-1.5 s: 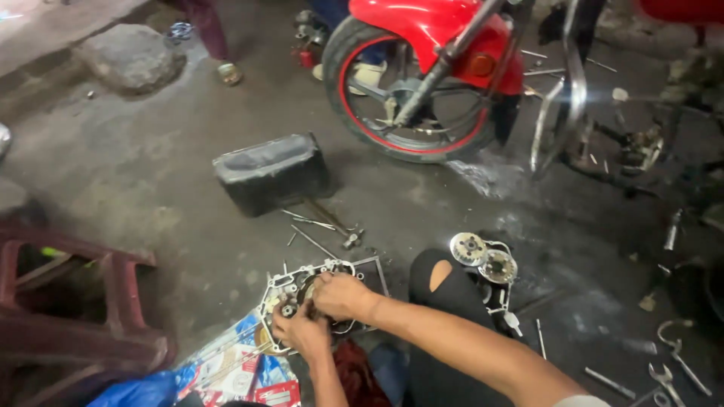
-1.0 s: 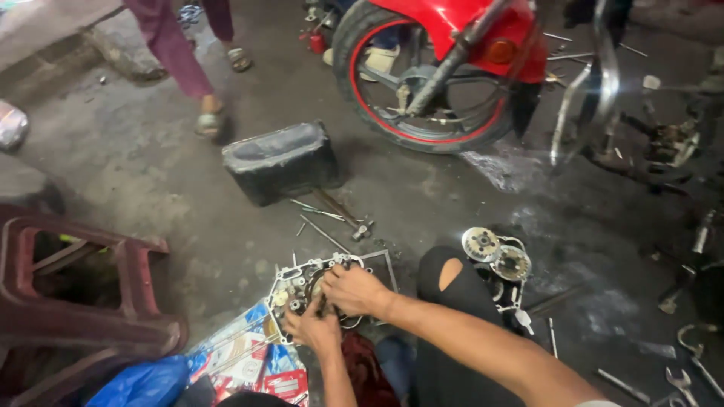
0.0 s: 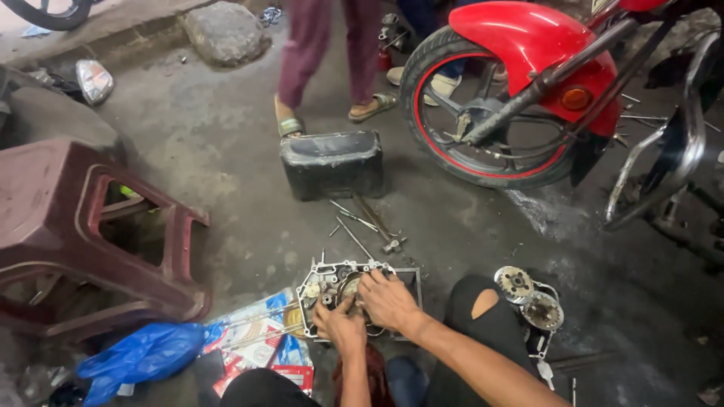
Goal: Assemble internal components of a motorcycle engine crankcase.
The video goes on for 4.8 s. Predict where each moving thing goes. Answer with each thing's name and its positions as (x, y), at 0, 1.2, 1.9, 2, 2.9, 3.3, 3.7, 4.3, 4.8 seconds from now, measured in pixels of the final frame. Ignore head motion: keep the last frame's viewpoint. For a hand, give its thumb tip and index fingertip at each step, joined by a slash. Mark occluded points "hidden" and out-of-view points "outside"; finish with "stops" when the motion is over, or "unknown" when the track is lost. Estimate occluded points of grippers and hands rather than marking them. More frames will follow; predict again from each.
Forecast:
silver engine crankcase half: (345, 298) (343, 307) (349, 314) (349, 315) (354, 308) (373, 305) stops
round metal clutch basket: (355, 293) (359, 306) (361, 317) (363, 318) (372, 308) (389, 303) stops
left hand: (360, 305)/(352, 296) (359, 319)/(346, 297) (365, 321)/(355, 308) (365, 323)/(356, 309) (372, 320)/(363, 307) (387, 316)/(377, 307) (386, 314)/(385, 298) stops
right hand: (362, 307)/(366, 292) (513, 313)/(518, 301) (557, 362)/(559, 355) (525, 332)/(524, 326) (384, 298)/(392, 279) (397, 295)/(402, 279) stops

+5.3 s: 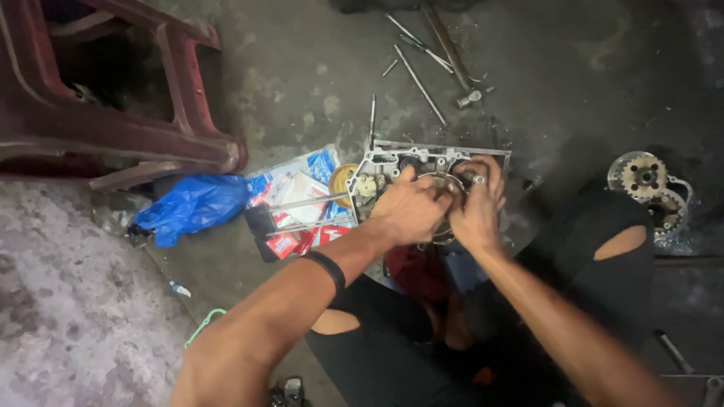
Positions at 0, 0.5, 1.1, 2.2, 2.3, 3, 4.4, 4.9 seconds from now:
silver engine crankcase half: (419, 196) (417, 193) (421, 206) (407, 231) (403, 234) (404, 222) (403, 252) (403, 252)
round metal clutch basket: (439, 199) (441, 199) (442, 206) (426, 190) (426, 187) (435, 194) stops
left hand: (430, 226)/(439, 204) (429, 225)/(442, 203) (433, 225)/(442, 197) (387, 200)/(373, 189) (387, 201)/(372, 190) (385, 195)/(380, 181) (340, 197)/(403, 181) (356, 202)/(403, 176)
right hand: (457, 195)/(460, 172) (455, 194)/(461, 172) (444, 184)/(457, 170) (427, 186)/(431, 175) (428, 182)/(436, 173) (438, 191)/(439, 170) stops

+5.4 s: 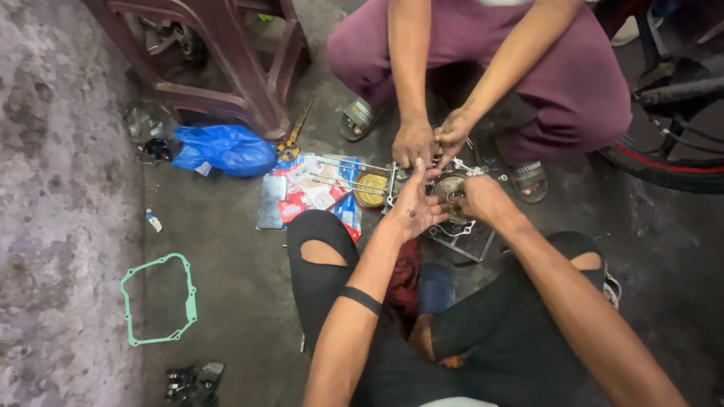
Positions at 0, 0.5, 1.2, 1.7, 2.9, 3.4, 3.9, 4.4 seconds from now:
left hand: (418, 160)/(442, 171) (417, 162)/(440, 172) (411, 165)/(419, 184) (406, 163)/(410, 173) (402, 157)/(400, 165) stops
right hand: (461, 201)/(466, 195) (460, 201)/(464, 194) (472, 197)/(477, 186) (495, 178)/(493, 166) (496, 177)/(492, 164) stops

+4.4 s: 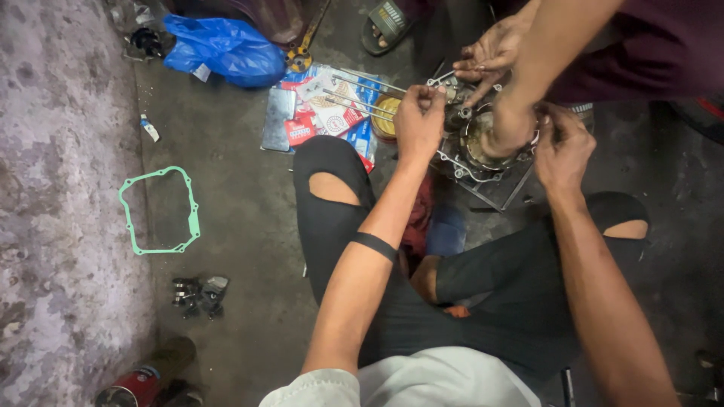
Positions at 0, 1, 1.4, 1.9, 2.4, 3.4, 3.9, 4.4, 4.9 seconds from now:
left hand: (442, 88)/(433, 96) (443, 90)/(435, 97) (441, 92)/(435, 97) (444, 92)/(437, 97) (445, 91)/(439, 99) (445, 97)/(437, 101) (449, 97)/(441, 103) (449, 104)/(441, 106) (450, 105)/(443, 106)
right hand: (548, 118)/(544, 106) (545, 119)/(543, 103) (546, 120)/(544, 103) (544, 123)/(543, 104) (542, 123)/(542, 104) (541, 126)/(541, 104) (539, 126)/(542, 106) (530, 128)/(544, 119) (528, 128)/(546, 122)

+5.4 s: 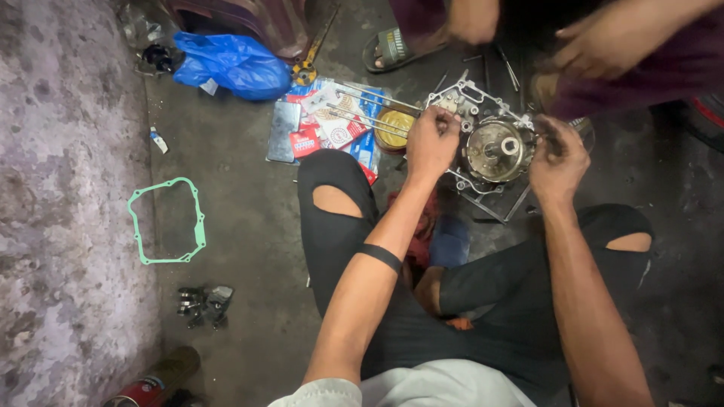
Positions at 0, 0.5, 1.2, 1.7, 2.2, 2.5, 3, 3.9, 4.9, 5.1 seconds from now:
silver engine crankcase half: (477, 139) (477, 139) (469, 144) (465, 146) (467, 152) (466, 151) (463, 156) (458, 168) stops
round metal clutch basket: (494, 150) (494, 150) (486, 154) (479, 157) (484, 163) (480, 161) (477, 168) (473, 180) stops
left hand: (457, 117)/(450, 118) (457, 120)/(451, 120) (468, 135)/(464, 117) (468, 148)/(464, 124) (467, 148)/(467, 126) (467, 146)/(468, 129) (463, 151)/(462, 131) (463, 153)/(461, 145) (460, 161)/(457, 146) (459, 162)/(459, 148)
right hand: (543, 141)/(543, 117) (540, 141)/(541, 117) (532, 117)/(500, 129) (503, 115)/(484, 146) (486, 130)/(482, 160) (488, 131)/(486, 139) (490, 130)/(485, 139) (465, 151)/(468, 172) (479, 140)/(472, 157) (483, 139)/(475, 150)

